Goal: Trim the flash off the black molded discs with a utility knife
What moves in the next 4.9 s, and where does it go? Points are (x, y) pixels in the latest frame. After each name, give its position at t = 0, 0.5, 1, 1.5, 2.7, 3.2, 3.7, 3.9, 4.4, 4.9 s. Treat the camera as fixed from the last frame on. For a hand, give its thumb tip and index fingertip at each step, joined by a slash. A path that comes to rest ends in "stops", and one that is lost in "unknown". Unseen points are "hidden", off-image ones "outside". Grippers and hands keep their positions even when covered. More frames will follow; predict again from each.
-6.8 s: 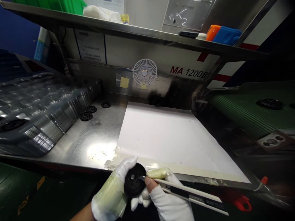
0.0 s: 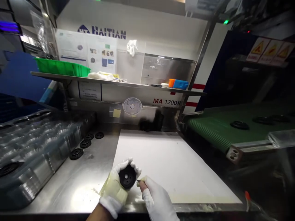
black molded disc: (127, 176) (127, 177) (123, 180) (124, 176) (124, 177) (122, 179) (121, 181) (122, 180) (122, 181) (124, 184)
utility knife: (142, 184) (137, 183) (133, 185) (129, 188) (127, 190) (126, 192) (128, 192) (125, 194) (126, 194) (132, 193)
left hand: (130, 163)/(130, 161) (130, 161)/(129, 160) (125, 168)/(127, 160) (123, 163)/(124, 157) (123, 164)/(124, 156) (120, 164)/(121, 161) (124, 164)/(125, 162) (121, 165)/(122, 159) (122, 166)/(123, 163) (127, 168)/(127, 167)
right hand: (141, 181)/(142, 192) (139, 184)/(137, 192) (135, 186)/(131, 188) (130, 188)/(128, 195) (130, 189)/(127, 194) (129, 191)/(126, 196) (130, 193)/(128, 199) (127, 195)/(124, 202) (129, 195)/(126, 204) (134, 195)/(132, 204)

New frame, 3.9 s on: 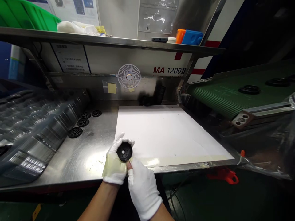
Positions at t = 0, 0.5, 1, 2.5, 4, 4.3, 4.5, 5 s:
black molded disc: (124, 152) (126, 153) (129, 155) (128, 151) (133, 171) (133, 171) (135, 171) (130, 166)
utility knife: (129, 162) (130, 162) (136, 160) (145, 156) (150, 156) (153, 164) (158, 157) (181, 162)
left hand: (122, 139)/(122, 133) (123, 139)/(123, 137) (128, 140)/(128, 140) (122, 138)/(123, 133) (130, 147)/(144, 148) (127, 145)/(144, 149) (126, 144)/(144, 150) (122, 143)/(140, 148)
right hand: (131, 163)/(128, 168) (132, 163)/(131, 169) (138, 162)/(136, 169) (142, 156)/(144, 163) (143, 155)/(148, 163) (144, 165)/(149, 171) (150, 156)/(156, 162) (182, 163)/(182, 171)

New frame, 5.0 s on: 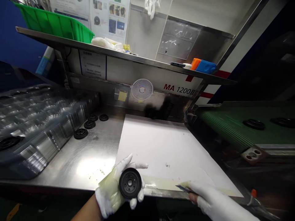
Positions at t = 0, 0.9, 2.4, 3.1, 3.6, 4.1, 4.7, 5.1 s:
black molded disc: (130, 183) (132, 213) (100, 136) stops
black molded disc: (254, 124) (254, 124) (240, 161) (132, 161) (132, 155) (132, 152) (134, 149) (139, 145)
utility knife: (189, 191) outside hidden (161, 153) (142, 157) (139, 154) (139, 156) (141, 154)
left hand: (131, 156)/(146, 166) (141, 199)/(159, 207) (134, 193)/(136, 161) (138, 148)/(139, 145) (134, 140)/(135, 141) (133, 138)/(132, 138) (134, 137)/(133, 137) (138, 134)/(138, 133)
right hand: (191, 193)/(189, 202) outside (232, 148)/(230, 152) (160, 154)/(157, 162) (145, 158)/(142, 164) (140, 157)/(137, 160) (142, 157)/(140, 163) (144, 156)/(141, 160)

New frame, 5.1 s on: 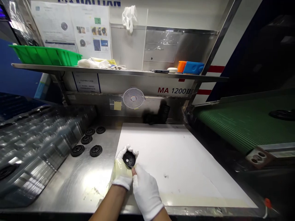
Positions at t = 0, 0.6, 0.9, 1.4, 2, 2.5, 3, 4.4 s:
black molded disc: (129, 160) (120, 163) (122, 162) (123, 161) (122, 164) (122, 164) (122, 163) (123, 166)
utility knife: (134, 169) (129, 168) (127, 171) (127, 171) (126, 174) (125, 175) (125, 174) (132, 173)
left hand: (129, 148)/(128, 147) (121, 148)/(121, 149) (122, 151)/(123, 145) (123, 149)/(123, 144) (122, 153)/(123, 147) (122, 153)/(122, 148) (122, 153)/(122, 146) (125, 150)/(126, 150)
right hand: (136, 170)/(134, 175) (130, 170)/(128, 175) (129, 173)/(127, 174) (130, 175)/(126, 177) (129, 176)/(124, 176) (129, 179)/(125, 179) (128, 177)/(125, 178) (133, 176)/(130, 179)

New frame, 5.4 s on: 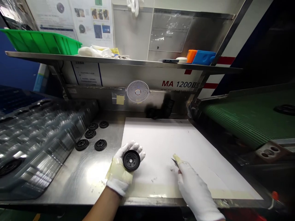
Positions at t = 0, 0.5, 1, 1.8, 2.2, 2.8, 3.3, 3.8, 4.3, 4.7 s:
black molded disc: (131, 160) (138, 167) (118, 158) (133, 183) (136, 185) (135, 190) stops
utility knife: (177, 165) (193, 171) (220, 181) (181, 188) (175, 188) (174, 192) (174, 194) (171, 192) (174, 197) (175, 196)
left hand: (129, 145)/(132, 143) (135, 156)/(138, 152) (112, 148)/(118, 144) (129, 165)/(141, 164) (133, 166)/(148, 174) (133, 165)/(145, 192) (133, 168)/(145, 191) (133, 169)/(145, 199) (134, 168)/(146, 195) (133, 168)/(146, 191)

